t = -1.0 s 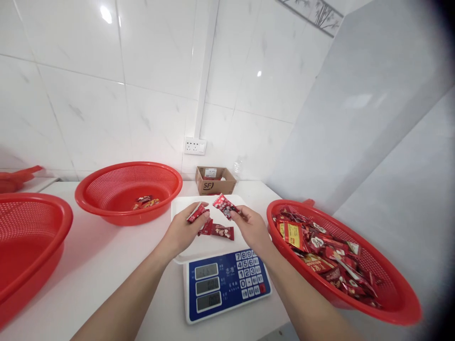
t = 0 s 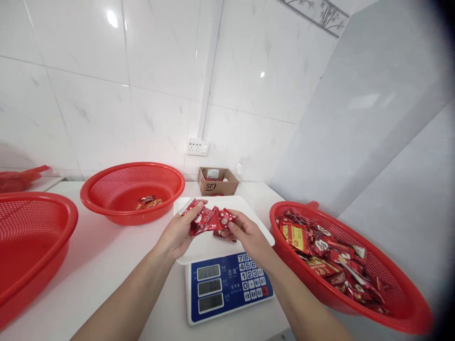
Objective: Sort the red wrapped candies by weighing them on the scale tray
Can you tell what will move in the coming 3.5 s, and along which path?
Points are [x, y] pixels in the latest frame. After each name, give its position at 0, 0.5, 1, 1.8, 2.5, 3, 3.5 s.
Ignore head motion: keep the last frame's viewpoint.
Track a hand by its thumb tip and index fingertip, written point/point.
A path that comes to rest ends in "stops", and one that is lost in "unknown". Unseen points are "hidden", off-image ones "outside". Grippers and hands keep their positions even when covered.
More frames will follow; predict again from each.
handful of red wrapped candies: [210, 221] [209, 217] [208, 222] [220, 226] [218, 226] [211, 230] [218, 229]
left hand: [201, 203]/[206, 202] [199, 199]/[201, 198] [209, 203]/[210, 211] [201, 222]/[201, 217] [221, 249]/[224, 228] [217, 243]/[216, 216] [219, 244]/[214, 212]
right hand: [226, 220]/[223, 210] [237, 215]/[231, 204] [216, 222]/[213, 217] [234, 235]/[229, 220] [225, 223]/[221, 213] [209, 226]/[204, 214] [229, 225]/[224, 210]

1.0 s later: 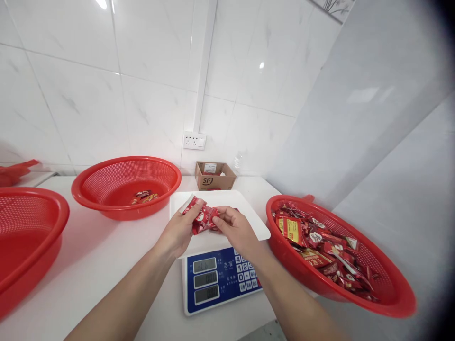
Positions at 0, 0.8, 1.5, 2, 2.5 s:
handful of red wrapped candies: [204, 217] [216, 220] [215, 221] [208, 224] [214, 224]
left hand: [205, 198]/[206, 206] [197, 217]/[197, 212] [217, 243]/[221, 222] [214, 237]/[213, 211] [215, 239]/[211, 207]
right hand: [212, 217]/[209, 212] [230, 230]/[225, 215] [221, 218]/[218, 208] [206, 221]/[200, 209] [225, 219]/[220, 204]

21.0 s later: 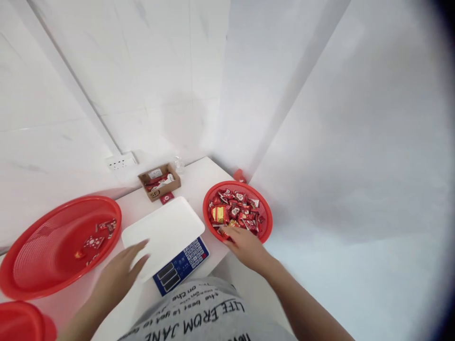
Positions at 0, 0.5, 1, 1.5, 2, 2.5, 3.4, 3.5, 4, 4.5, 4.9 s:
small bunch of red wrapped candies: hidden hidden [251, 207] [215, 218] [183, 246] [165, 261] [171, 281] [172, 281] [163, 281] [173, 285] [168, 279]
red and white square candy: hidden hidden hidden hidden hidden [179, 251] [173, 226] stops
long dark red wrapped candy: hidden hidden hidden hidden hidden hidden hidden [178, 273] [176, 254] [167, 242] [167, 242]
right hand: [229, 244]/[222, 232] [240, 237]/[240, 216] [248, 207]/[248, 205] [215, 210]/[213, 210] [181, 248]/[182, 239] [175, 244]/[179, 240] [169, 269]/[173, 276] [171, 269]/[176, 276] [179, 248]/[180, 254] [171, 276]/[179, 278] [181, 262]/[187, 266]

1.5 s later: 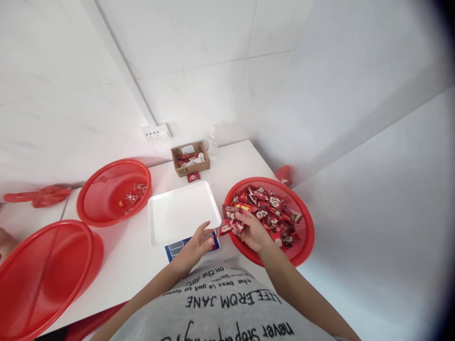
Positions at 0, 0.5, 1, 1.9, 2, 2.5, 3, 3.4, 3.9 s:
small bunch of red wrapped candies: [232, 222] [192, 236] [175, 239] [175, 260] [175, 260] [169, 255] [176, 264] [174, 256] [173, 254]
red and white square candy: hidden hidden [188, 237] [188, 209] stops
long dark red wrapped candy: hidden hidden hidden hidden [183, 257] [185, 238] [179, 223] stops
small red-orange wrapped candy: hidden hidden hidden hidden hidden hidden [179, 253] [186, 250] [192, 225]
left hand: [212, 237]/[211, 223] [190, 231]/[196, 229] [174, 230]/[178, 229] [176, 245]/[184, 240] [178, 247]/[185, 243] [169, 245]/[175, 238] [178, 259]/[183, 244] [175, 254]/[178, 242] [174, 254]/[174, 239]
right hand: [235, 214]/[233, 211] [188, 239]/[192, 228] [185, 230]/[192, 225] [175, 250]/[178, 256] [177, 250]/[181, 257] [189, 234]/[189, 239] [175, 256]/[183, 260] [187, 247]/[194, 252] [183, 247]/[187, 245]

